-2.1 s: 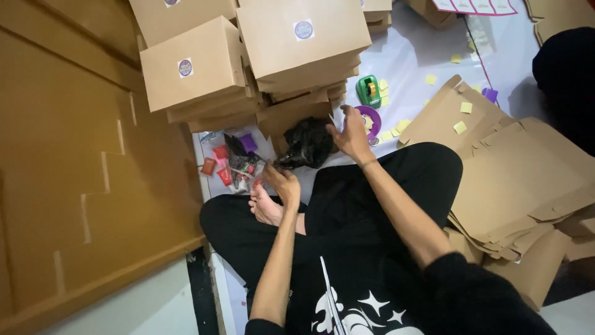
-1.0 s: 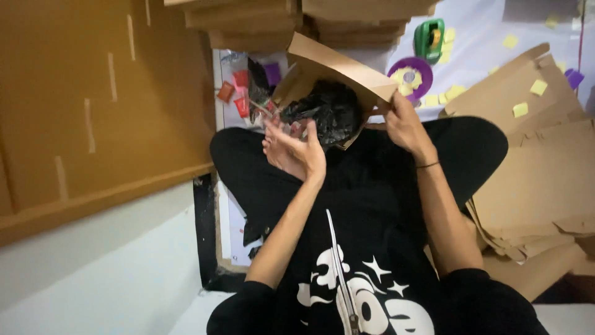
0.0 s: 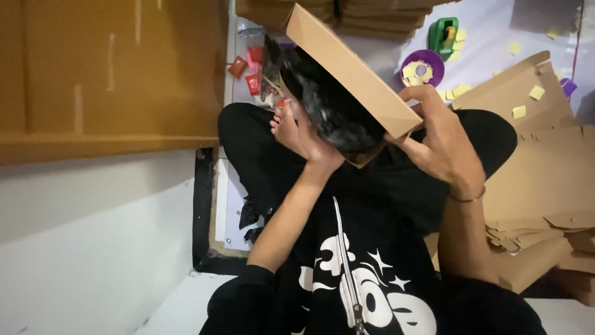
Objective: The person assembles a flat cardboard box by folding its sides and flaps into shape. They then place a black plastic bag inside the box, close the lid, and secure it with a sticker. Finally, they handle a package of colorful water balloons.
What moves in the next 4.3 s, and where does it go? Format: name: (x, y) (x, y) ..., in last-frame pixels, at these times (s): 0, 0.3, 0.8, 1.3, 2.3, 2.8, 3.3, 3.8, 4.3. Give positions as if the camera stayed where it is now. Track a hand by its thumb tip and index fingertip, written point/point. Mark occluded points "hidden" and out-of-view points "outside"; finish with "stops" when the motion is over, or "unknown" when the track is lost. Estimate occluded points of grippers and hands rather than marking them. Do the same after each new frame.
small cardboard box with round sticker: (344, 91) (366, 89) (334, 82) (339, 89) (341, 90) (337, 87) (342, 83) (343, 85) (333, 87)
black plastic bag: (327, 107) (339, 92) (326, 126) hidden hidden (324, 129) (330, 93) hidden hidden
left hand: (301, 104)/(288, 99) (295, 93)/(306, 103) (299, 101)/(321, 98) (318, 106)/(340, 97) (323, 122)/(335, 110) (326, 117)/(328, 101) (349, 128)/(344, 97) (330, 114)/(335, 101) (331, 122)/(335, 108)
right hand: (388, 140)/(400, 96) (412, 161)/(432, 61) (350, 182)/(343, 122) (353, 177)/(348, 133) (355, 164)/(346, 138) (349, 167)/(345, 136) (374, 118)/(387, 128) (361, 152)/(361, 109) (351, 161)/(341, 126)

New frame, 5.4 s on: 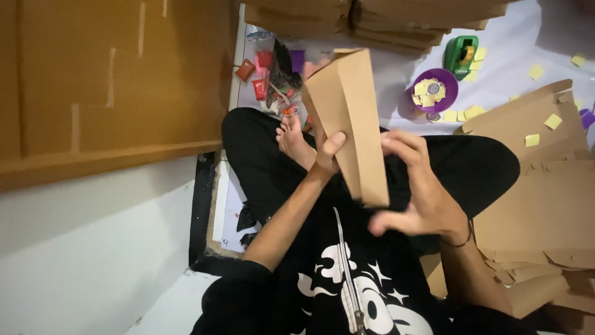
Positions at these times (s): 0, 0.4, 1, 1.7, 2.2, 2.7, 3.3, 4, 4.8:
small cardboard box with round sticker: (350, 126) (375, 159) (380, 167) (340, 106) (360, 85) (347, 98) (350, 92) (344, 94) (344, 94)
left hand: (342, 138)/(330, 93) (361, 152)/(346, 99) (366, 154)/(361, 109) (295, 107)/(301, 92) (317, 97)/(319, 94) (317, 109)/(311, 106) (341, 106)/(335, 93) (420, 89)/(411, 91) (464, 60)/(455, 60)
right hand: (367, 225)/(383, 139) (380, 150)/(397, 82) (401, 142)/(408, 88) (404, 119)/(415, 93) (391, 101)/(406, 86) (381, 109)/(386, 114) (386, 107)/(384, 115) (453, 68)/(459, 70) (452, 75)/(451, 74)

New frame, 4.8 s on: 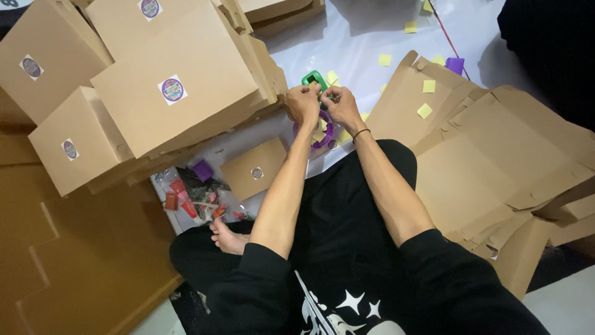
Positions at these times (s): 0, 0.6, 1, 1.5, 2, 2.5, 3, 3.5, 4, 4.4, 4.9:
small cardboard box with round sticker: (255, 169) (255, 169) (255, 169) (255, 169) (255, 169) (255, 169) (255, 169) (255, 169) (253, 165) (235, 188) (176, 208)
left hand: (317, 87)/(312, 91) (317, 87)/(308, 88) (315, 85)/(308, 89) (310, 85)/(309, 85) (319, 84)/(313, 91) (318, 96)/(312, 97) (313, 99)/(310, 100) (232, 177)/(232, 176) (243, 172)/(239, 177) (211, 204)/(217, 195) (146, 257)/(168, 238)
right hand: (321, 99)/(321, 98) (325, 102)/(325, 107) (327, 106)/(327, 105) (329, 108)/(327, 109) (330, 109)/(329, 110) (326, 104)/(331, 112) (328, 104)/(334, 113) (328, 123)/(329, 123) (279, 167)/(282, 163) (263, 186)/(274, 172) (211, 277)/(215, 273)

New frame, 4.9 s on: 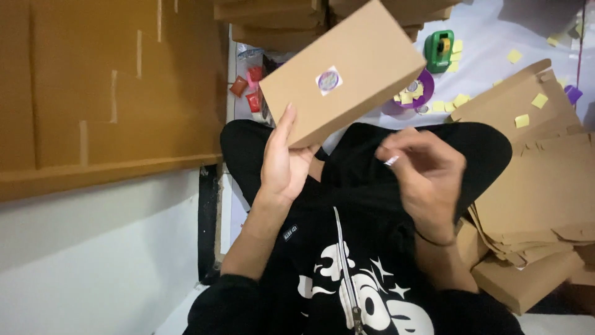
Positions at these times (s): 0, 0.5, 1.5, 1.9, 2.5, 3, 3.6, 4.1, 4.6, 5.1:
small cardboard box with round sticker: (340, 76) (362, 76) (366, 81) (359, 76) (366, 78) (370, 77) (374, 78) (380, 92) (393, 98) (394, 98)
left hand: (290, 107)/(302, 105) (304, 103)/(315, 101) (304, 114)/(312, 107) (300, 115)/(308, 108) (302, 115)/(312, 110) (312, 112)/(320, 102) (312, 123)/(314, 107) (314, 125)/(324, 113) (321, 127)/(332, 113) (323, 127)/(335, 114)
right hand: (380, 149)/(386, 147) (374, 122)/(376, 121) (373, 127)/(377, 128) (379, 132)/(383, 136) (377, 127)/(384, 133) (376, 117)/(382, 124) (372, 123)/(405, 96) (379, 151)/(392, 116) (379, 158)/(414, 115) (375, 167)/(412, 112)

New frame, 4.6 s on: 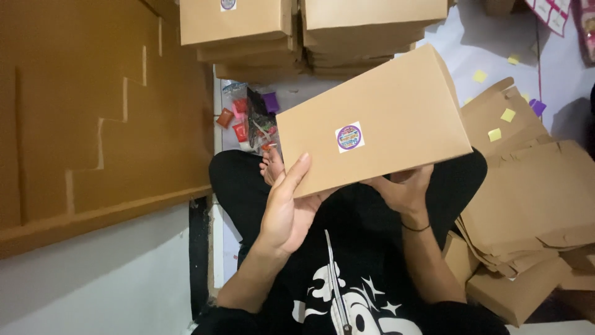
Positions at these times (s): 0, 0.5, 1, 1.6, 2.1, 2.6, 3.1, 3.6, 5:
small cardboard box with round sticker: (372, 124) (372, 125) (361, 96) outside outside outside stops
left hand: (302, 156)/(313, 141) (304, 157)/(316, 143) (295, 136)/(300, 123) outside (353, 3)/outside (317, 48)/(292, 2) (254, 173)/(236, 158) (223, 214)/(222, 205) (358, 140)/(356, 139)
right hand: (363, 180)/(394, 138) (360, 190)/(391, 136) (401, 172)/(452, 93) outside outside (447, 8)/outside (479, 153)/(491, 142) (453, 149)/(458, 143) (529, 122)/(533, 116)

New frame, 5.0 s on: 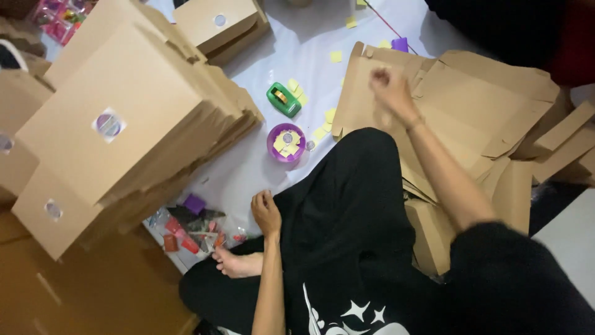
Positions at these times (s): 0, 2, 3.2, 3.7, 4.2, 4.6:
package of colorful water balloons: hidden outside (373, 97) (374, 109) (390, 121) (436, 108)
left hand: (270, 193)/(270, 192) (262, 187)/(266, 198) (320, 109)/(342, 109) (338, 132)/(334, 114) (304, 117)/(314, 123) (306, 100)/(316, 99)
right hand: (372, 80)/(371, 73) outside (348, 160)/(349, 131) (401, 85)/(417, 79) (430, 93)/(427, 82) (497, 110)/(501, 85)

